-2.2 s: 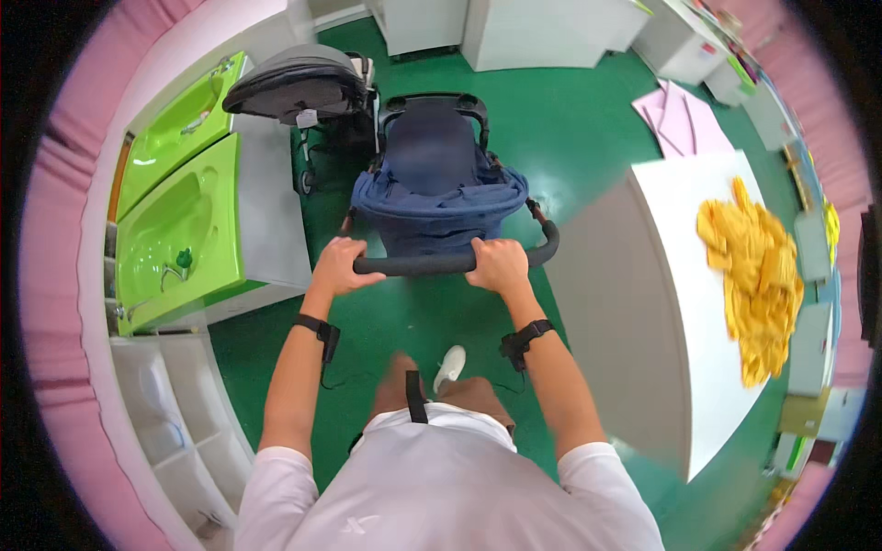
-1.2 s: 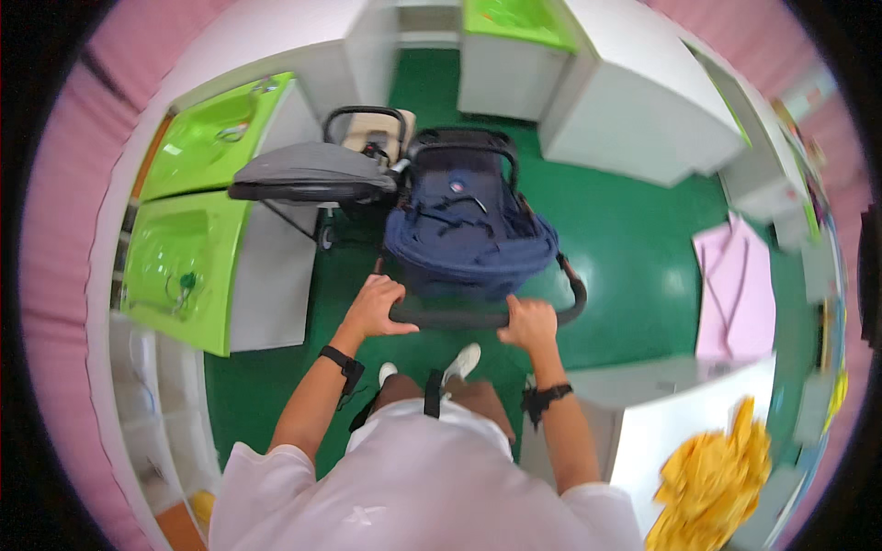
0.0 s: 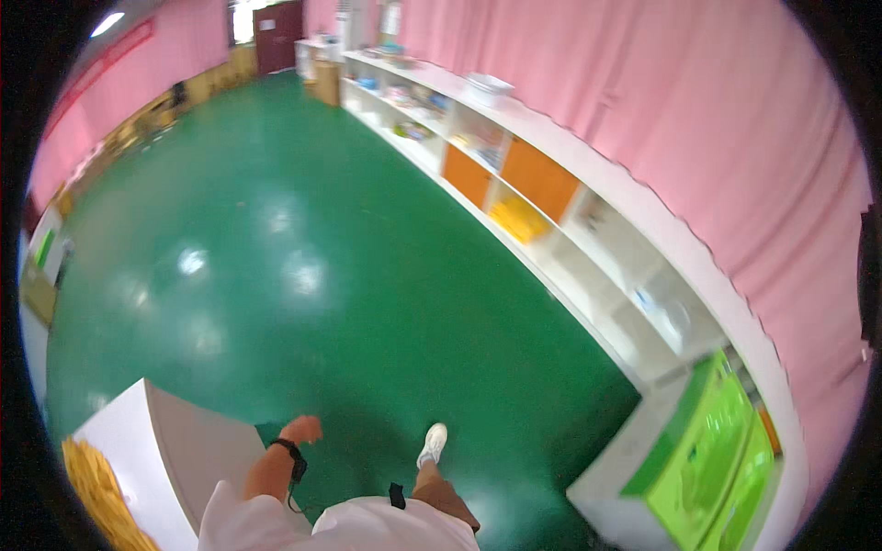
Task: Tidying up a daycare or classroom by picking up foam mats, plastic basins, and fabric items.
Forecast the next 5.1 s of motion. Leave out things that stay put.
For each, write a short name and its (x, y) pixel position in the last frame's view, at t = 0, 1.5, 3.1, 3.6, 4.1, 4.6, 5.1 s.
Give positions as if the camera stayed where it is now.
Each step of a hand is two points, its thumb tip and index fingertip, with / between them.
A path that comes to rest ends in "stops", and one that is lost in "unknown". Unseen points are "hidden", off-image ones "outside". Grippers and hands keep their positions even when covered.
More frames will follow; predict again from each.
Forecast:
left hand: (315, 429)/(316, 430) (218, 358)/(223, 364) (93, 382)/(95, 383) (65, 403)/(67, 405) (62, 422)/(63, 423) unknown
right hand: outside (265, 231)/(268, 233) (97, 296)/(99, 296) (86, 320)/(87, 320) (52, 353)/(53, 354) (47, 377)/(49, 378) unknown

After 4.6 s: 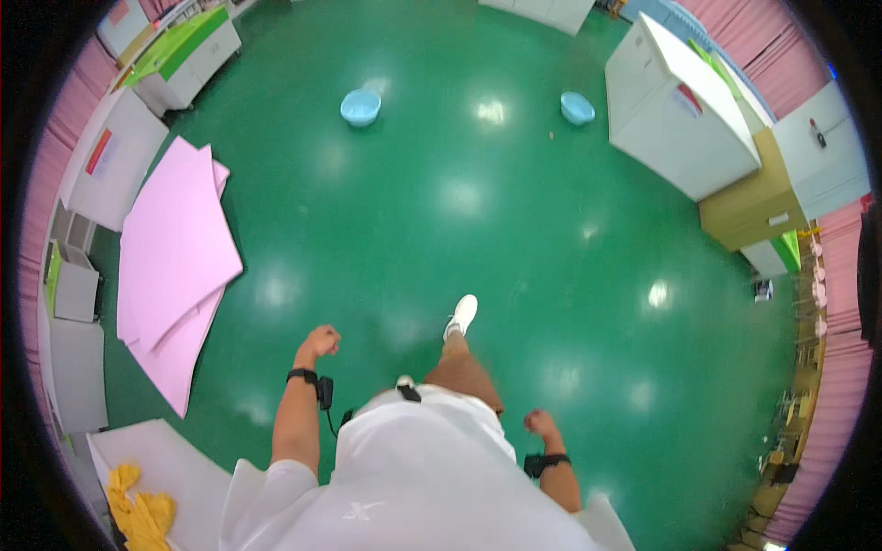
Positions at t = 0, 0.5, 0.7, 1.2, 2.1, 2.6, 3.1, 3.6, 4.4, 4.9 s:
light blue plastic basin: (361, 107) (361, 107) (361, 107) (361, 107) (362, 109) (446, 44) (496, 39) (518, 55) (582, 21) (625, 6)
light blue plastic basin: (577, 109) (577, 109) (577, 109) (577, 109) (577, 109) (577, 109) (577, 109) (582, 118) (547, 58) (581, 17)
left hand: (338, 332)/(338, 335) (365, 220)/(364, 225) (365, 170)/(364, 175) (386, 86)/(383, 88) (380, 117)/(376, 118) (440, 42)/(445, 40) (502, 25)/(499, 25) (530, 34)/(526, 35) (578, 12)/(575, 10) (616, 8)/(617, 13)
right hand: (528, 418)/(525, 418) (557, 250)/(557, 255) (545, 183)/(545, 188) (533, 137)/(535, 142) (518, 122)/(521, 132) (501, 123)/(500, 128) (550, 97)/(552, 101) (568, 124)/(575, 124) (538, 62)/(542, 69) (563, 6)/(566, 10)

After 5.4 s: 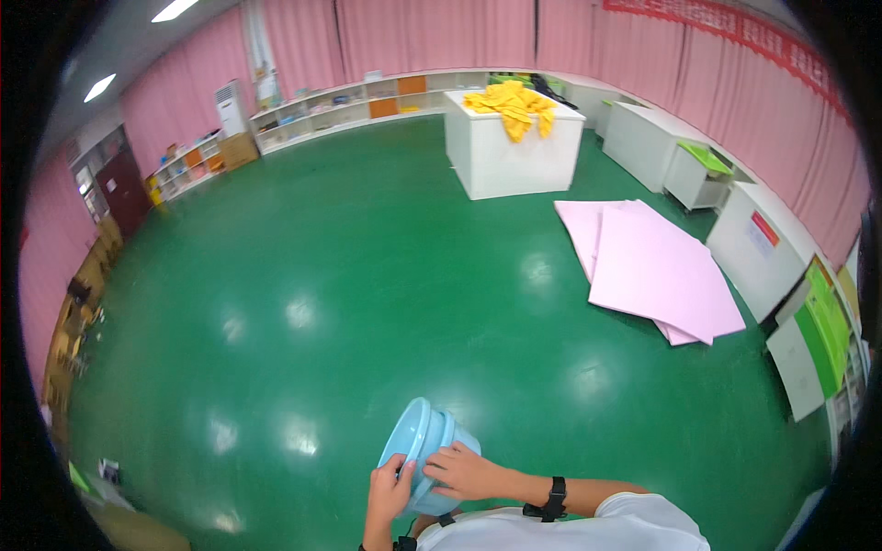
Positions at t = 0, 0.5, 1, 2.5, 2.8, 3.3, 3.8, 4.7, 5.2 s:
light blue plastic basin: (411, 446) (446, 281) (444, 189) (388, 113) (386, 110) (365, 104) (353, 107) (327, 93) (315, 88)
light blue plastic basin: (444, 460) (465, 301) (463, 193) (392, 111) (388, 110) (366, 103) (354, 106) (327, 92) (315, 88)
left hand: (410, 461)/(407, 465) (445, 312)/(453, 285) (444, 202)/(444, 189) (392, 110)/(393, 109) (384, 104)/(388, 103) (361, 95)/(365, 94) (342, 90)/(342, 89) (319, 94)/(318, 96) (308, 90)/(307, 90)
right hand: (439, 488)/(429, 469) (457, 312)/(463, 299) (452, 200)/(453, 192) (401, 109)/(400, 106) (399, 109)/(400, 109) (375, 103)/(377, 109) (362, 99)/(363, 100) (333, 88)/(335, 87) (321, 84)/(322, 83)

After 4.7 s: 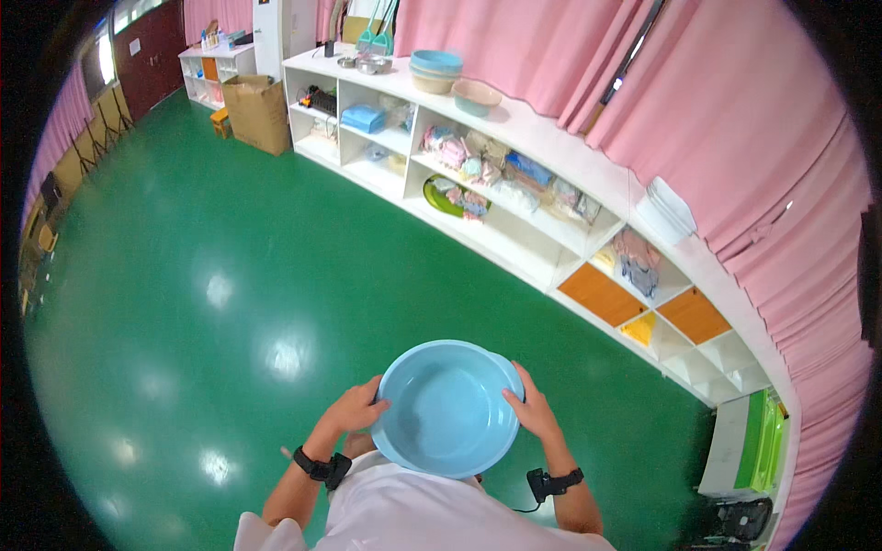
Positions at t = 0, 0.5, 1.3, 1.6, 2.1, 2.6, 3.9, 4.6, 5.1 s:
light blue plastic basin: (446, 408) (442, 202) (416, 57) (431, 40) (441, 61) (441, 61) (437, 55) hidden hidden
light blue plastic basin: (446, 413) (441, 208) (415, 60) (430, 42) (440, 65) (440, 66) (432, 64) hidden hidden
left hand: (388, 400)/(386, 374) (404, 178)/(403, 161) (389, 39)/(385, 40) (413, 19)/(413, 19) (423, 50)/(426, 43) (426, 51)/(429, 47) (396, 115)/(398, 117) (370, 375)/(378, 379) (356, 479)/(359, 476)
right hand: (504, 392)/(519, 363) (489, 201)/(500, 182) (456, 61)/(455, 63) (458, 47)/(463, 49) (465, 64)/(475, 65) (463, 66)/(474, 62) (339, 198)/(341, 201) (231, 279)/(231, 279) (196, 372)/(197, 371)

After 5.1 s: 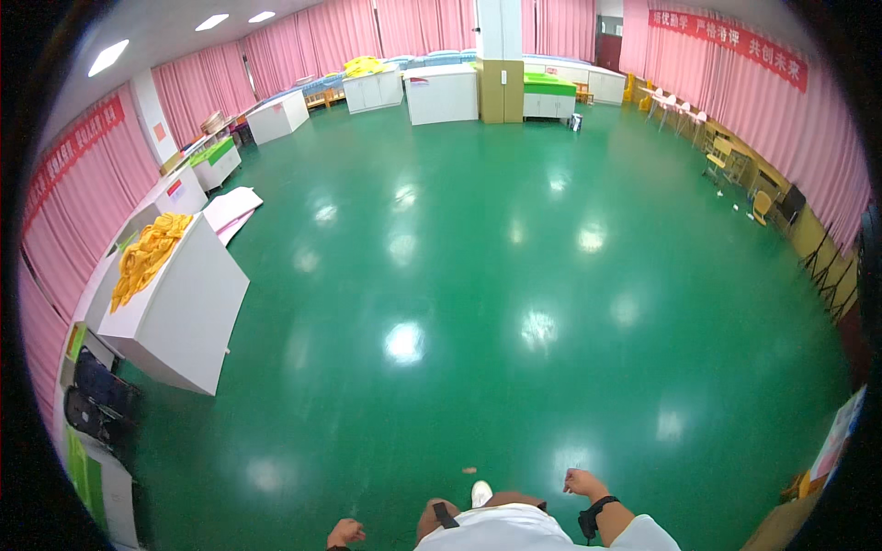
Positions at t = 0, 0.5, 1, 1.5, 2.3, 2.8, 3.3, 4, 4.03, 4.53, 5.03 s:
left hand: (363, 525)/(364, 526) (348, 423)/(348, 419) (362, 272)/(361, 276) (357, 238)/(359, 240) (350, 174)/(351, 176) (339, 160)/(338, 163) (342, 134)/(342, 136) (341, 121)/(341, 122) (341, 119)/(342, 121) (353, 105)/(353, 106) (363, 96)/(363, 98)
right hand: (568, 482)/(568, 481) (512, 369)/(513, 370) (497, 295)/(498, 297) (452, 190)/(453, 192) (432, 153)/(433, 156) (401, 126)/(402, 127) (394, 125)/(395, 127) (385, 105)/(385, 106) (384, 105)/(385, 106) (390, 100)/(391, 101) (395, 86)/(395, 87)

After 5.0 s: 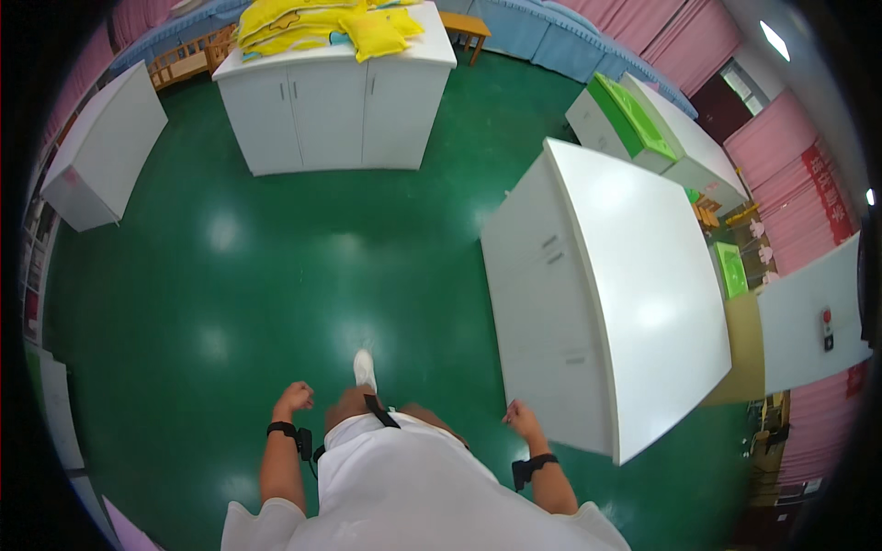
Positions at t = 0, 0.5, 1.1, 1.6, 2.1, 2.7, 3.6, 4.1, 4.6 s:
left hand: (309, 388)/(310, 389) (381, 204)/(380, 209) (456, 100)/(455, 104) (495, 70)/(494, 73) (475, 71)/(474, 75) (520, 46)/(519, 47) (562, 49)/(562, 50) (594, 57)/(594, 57) (610, 63)/(609, 64)
right hand: (511, 404)/(511, 405) (522, 266)/(520, 267) (515, 102)/(516, 104) (560, 105)/(559, 106) (572, 69)/(571, 69) (578, 62)/(577, 61) (608, 68)/(607, 69) (622, 83)/(622, 84) (632, 91)/(632, 92)

